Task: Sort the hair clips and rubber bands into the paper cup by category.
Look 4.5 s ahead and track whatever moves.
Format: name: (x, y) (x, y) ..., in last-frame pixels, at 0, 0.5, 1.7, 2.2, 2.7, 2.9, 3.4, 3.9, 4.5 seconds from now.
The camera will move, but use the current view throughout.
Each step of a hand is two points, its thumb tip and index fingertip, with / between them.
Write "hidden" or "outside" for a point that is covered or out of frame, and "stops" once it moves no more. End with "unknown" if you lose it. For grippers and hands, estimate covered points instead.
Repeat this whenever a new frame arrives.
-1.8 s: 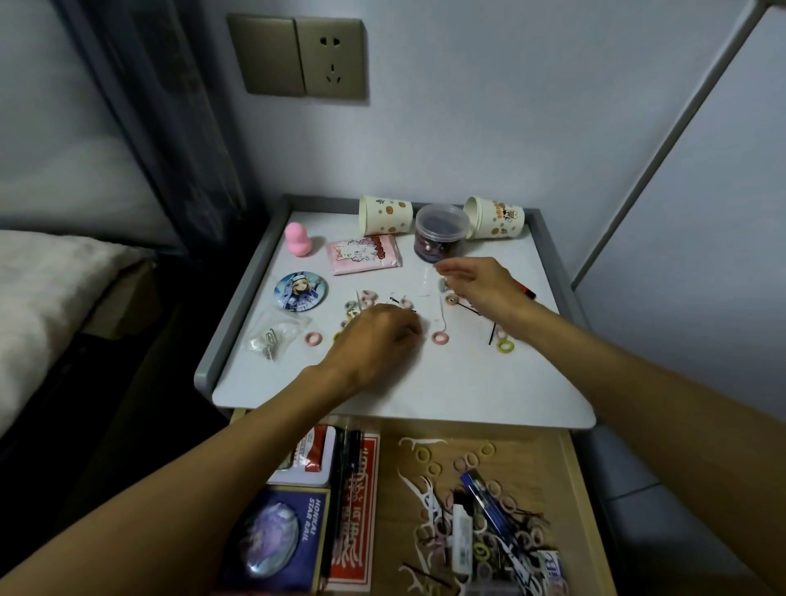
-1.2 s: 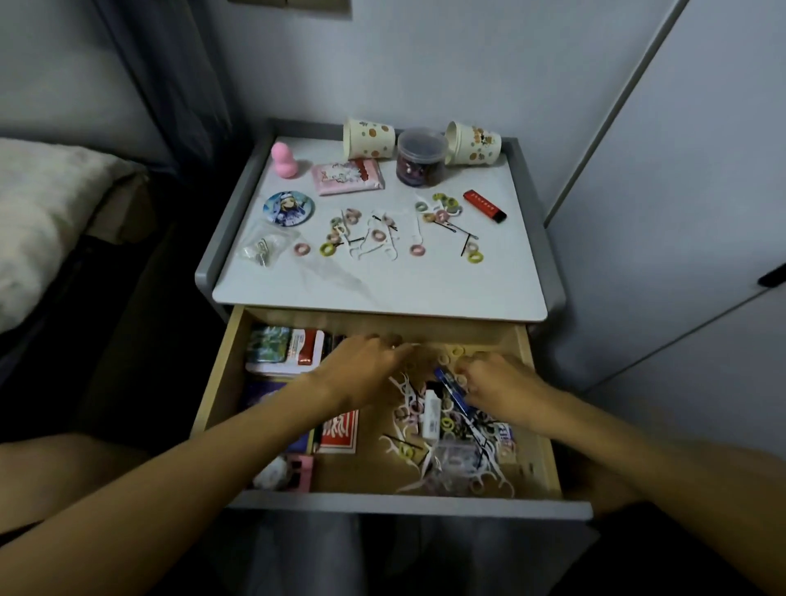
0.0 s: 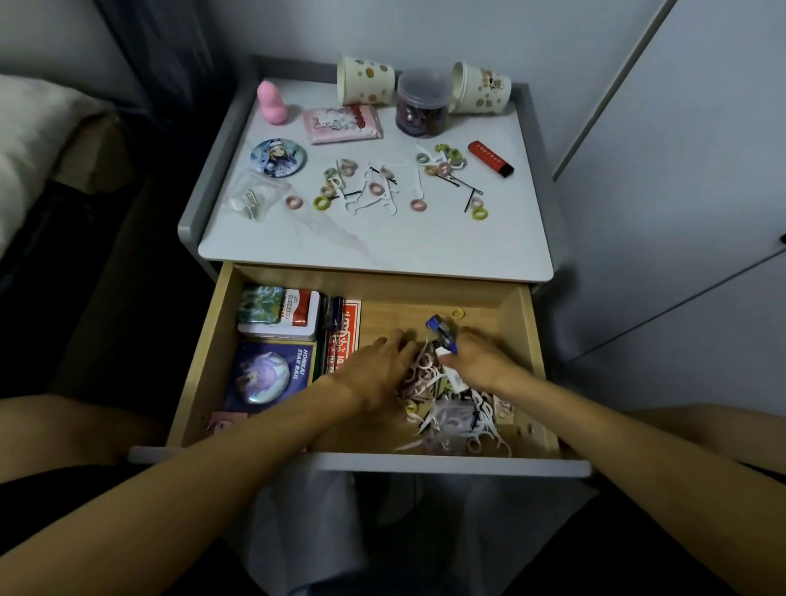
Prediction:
blue lighter: (442, 333) (448, 362) (462, 298) (444, 154) (437, 140) (444, 143) (456, 146) (494, 182) (500, 189)
white lighter: (451, 372) hidden (475, 315) (460, 208) hidden hidden hidden hidden (493, 202)
bunch of hair ties, bobby pins and floss picks: (437, 387) (441, 385) (422, 308) (395, 204) (383, 188) (385, 188) (403, 187) (395, 179) (393, 182)
left hand: (403, 398)/(425, 335) (415, 372)/(431, 338) (392, 317)/(391, 314) (356, 196)/(349, 199) (346, 172)/(341, 155) (325, 178)/(330, 157) (369, 195)/(375, 179) (428, 248)/(427, 202) (408, 240)/(414, 219)
right hand: (438, 354)/(446, 353) (471, 374)/(463, 349) (465, 334)/(462, 320) (432, 194)/(431, 179) (421, 171)/(420, 159) (432, 180)/(430, 169) (434, 175)/(451, 168) (499, 191)/(503, 188) (510, 196)/(521, 186)

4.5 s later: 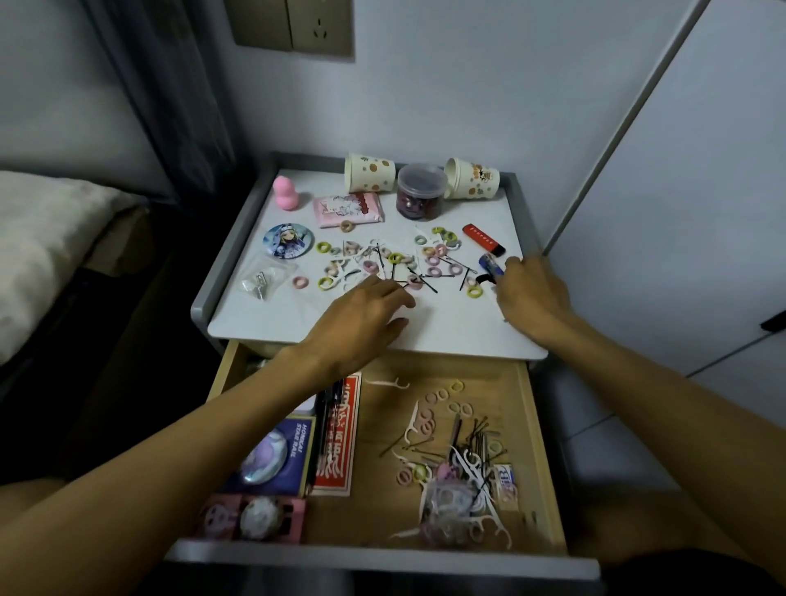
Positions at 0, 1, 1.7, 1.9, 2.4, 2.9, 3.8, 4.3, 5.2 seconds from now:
blue lighter: (493, 268) (504, 280) stops
white lighter: (486, 281) (495, 301) stops
small clear plastic bag: (450, 507) (441, 495) (448, 484) (445, 488) (444, 461) (442, 442) (396, 291) (375, 253) (392, 244)
left hand: (405, 321)/(411, 301) (441, 500)/(431, 418) (417, 468)/(433, 406) (414, 478)/(415, 408) (406, 443)/(422, 414) (399, 430)/(420, 412) (350, 303)/(350, 309) (323, 265)/(321, 265) (388, 250)/(371, 228)
right hand: (501, 277)/(511, 267) (461, 471)/(444, 404) (469, 489)/(442, 408) (460, 490)/(429, 397) (445, 446)/(421, 405) (446, 427)/(436, 409) (409, 285)/(406, 280) (394, 246)/(407, 257) (414, 229)/(422, 237)

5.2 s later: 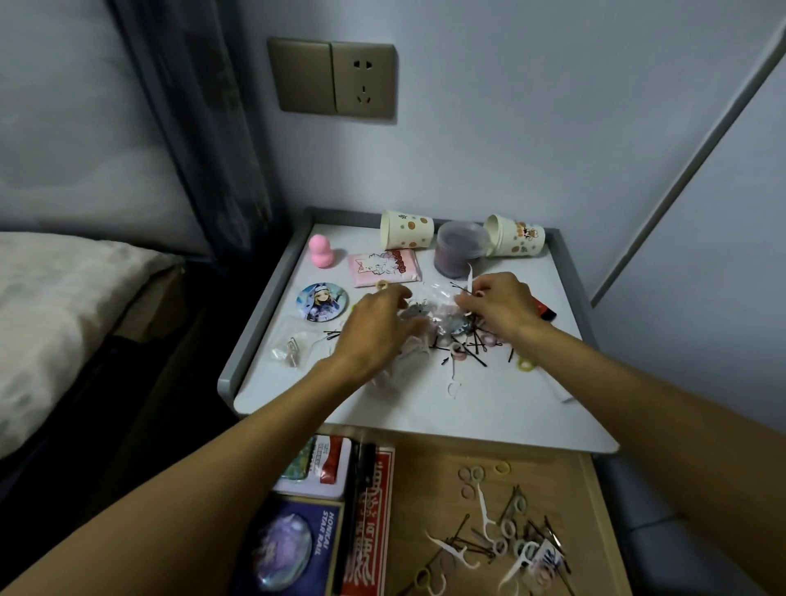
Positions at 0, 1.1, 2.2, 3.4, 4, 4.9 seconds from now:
small white box with blue lettering: (547, 559) (547, 559) (509, 553) hidden hidden hidden
small clear plastic bag: (432, 310) (360, 326) (344, 342) stops
left hand: (430, 319)/(410, 293) (360, 340)/(347, 298) (426, 581)/(448, 500) (443, 547)/(449, 518) outside/(518, 546) (470, 576)/(475, 570)
right hand: (457, 294)/(465, 303) (482, 293)/(476, 286) (519, 577)/(492, 518) (516, 531)/(482, 501) (521, 519)/(511, 501) (520, 528)/(511, 511)

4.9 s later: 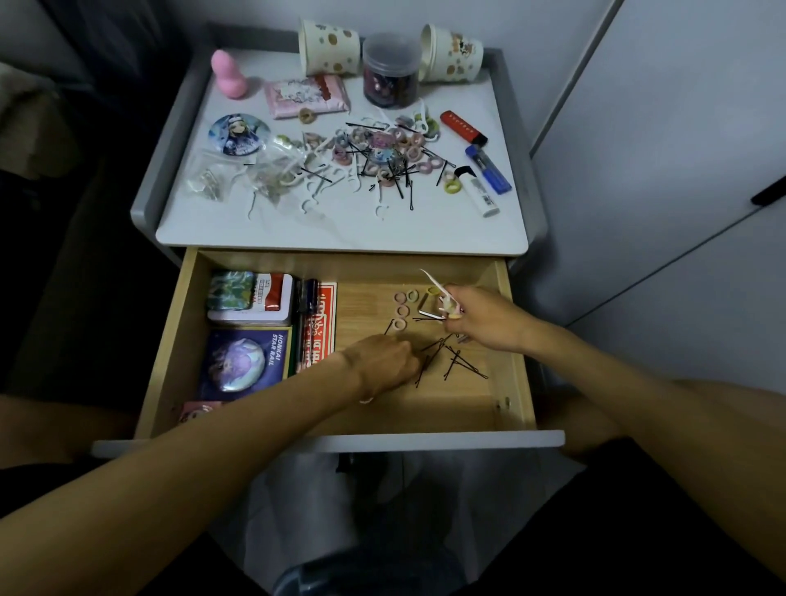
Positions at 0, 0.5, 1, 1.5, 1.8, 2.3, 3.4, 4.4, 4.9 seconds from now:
small white box with blue lettering: hidden (452, 249) (451, 208) (450, 174) (440, 174) hidden hidden (468, 178) (468, 178)
left hand: (403, 365)/(408, 363) (366, 277)/(367, 278) (340, 193)/(335, 194) (329, 169)/(339, 155) (378, 190)/(389, 157) (393, 211)/(391, 176) (400, 211)/(403, 173) (401, 385)/(397, 317) (380, 394)/(381, 331)
right hand: (443, 325)/(437, 314) (426, 272)/(433, 263) (427, 192)/(432, 186) (442, 178)/(446, 178) (430, 171)/(434, 165) (448, 170)/(453, 158) (451, 196)/(440, 188) (439, 346)/(430, 328) (420, 368)/(392, 293)

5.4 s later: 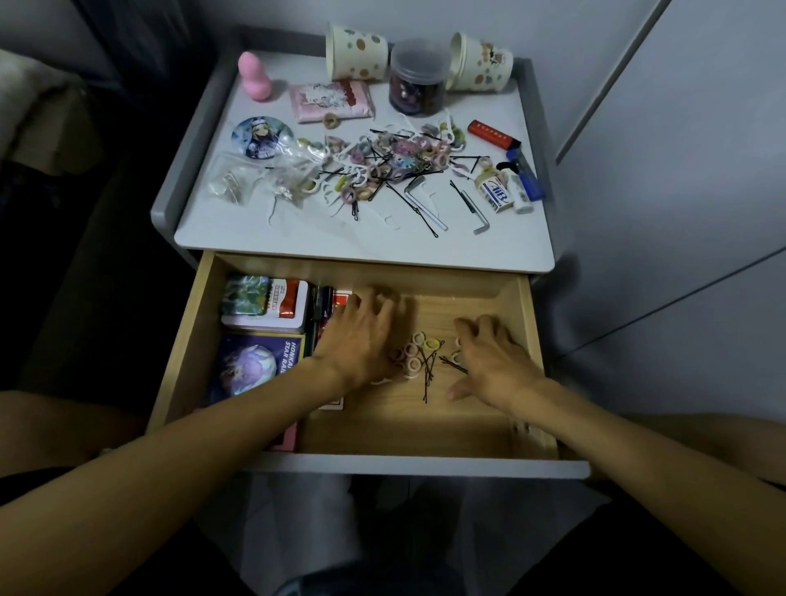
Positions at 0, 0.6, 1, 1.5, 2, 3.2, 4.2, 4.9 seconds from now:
left hand: (404, 374)/(392, 295) (396, 389)/(402, 311) (408, 373)/(417, 319) (414, 366)/(404, 326) (410, 349)/(399, 342) (232, 188)/(233, 194) (260, 160)/(254, 129) (428, 380)/(436, 321)
right hand: (447, 394)/(457, 320) (409, 406)/(434, 325) (435, 368)/(432, 345) (440, 361)/(432, 331) (441, 352)/(433, 338) (385, 197)/(366, 197) (428, 196)/(401, 174) (487, 341)/(475, 345)

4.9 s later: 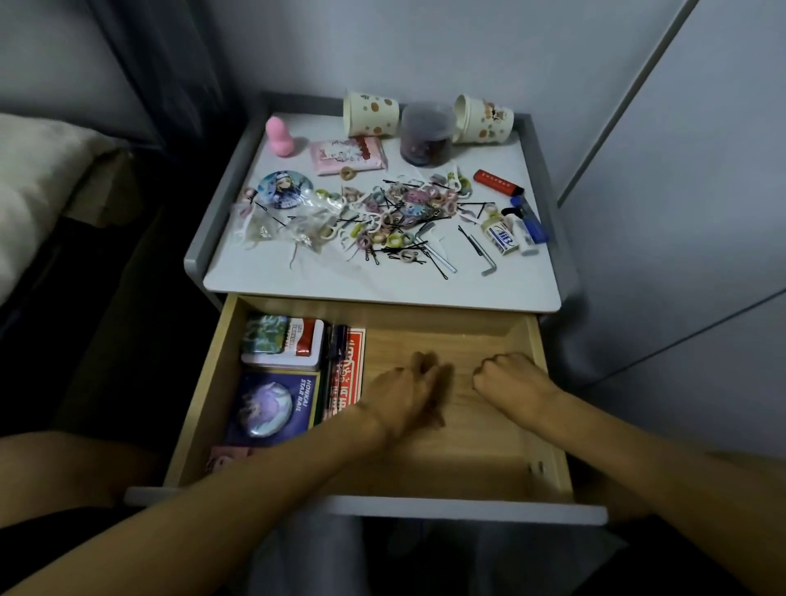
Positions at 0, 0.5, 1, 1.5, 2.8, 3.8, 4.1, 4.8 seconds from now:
red lighter: (499, 183) (499, 183) (499, 183) (499, 183) (499, 183) (505, 184) (510, 192) (324, 292)
blue lighter: (529, 219) (529, 219) (529, 219) (529, 219) (529, 219) (533, 189) (548, 187) (368, 263)
white lighter: (519, 232) (519, 232) (519, 232) (519, 232) (519, 232) (528, 197) (539, 192) (359, 306)
left hand: (441, 419)/(448, 358) (424, 396)/(428, 385) (400, 247)/(390, 250) (391, 243)/(386, 218) (355, 252)/(353, 258) (501, 174)/(502, 148) (515, 186)/(501, 174) (360, 251)/(370, 274)
right hand: (498, 379)/(486, 382) (468, 365)/(468, 364) (457, 243)/(458, 243) (492, 241)/(491, 244) (456, 232)/(462, 227) (530, 203)/(544, 194) (533, 194)/(542, 190) (337, 265)/(345, 255)

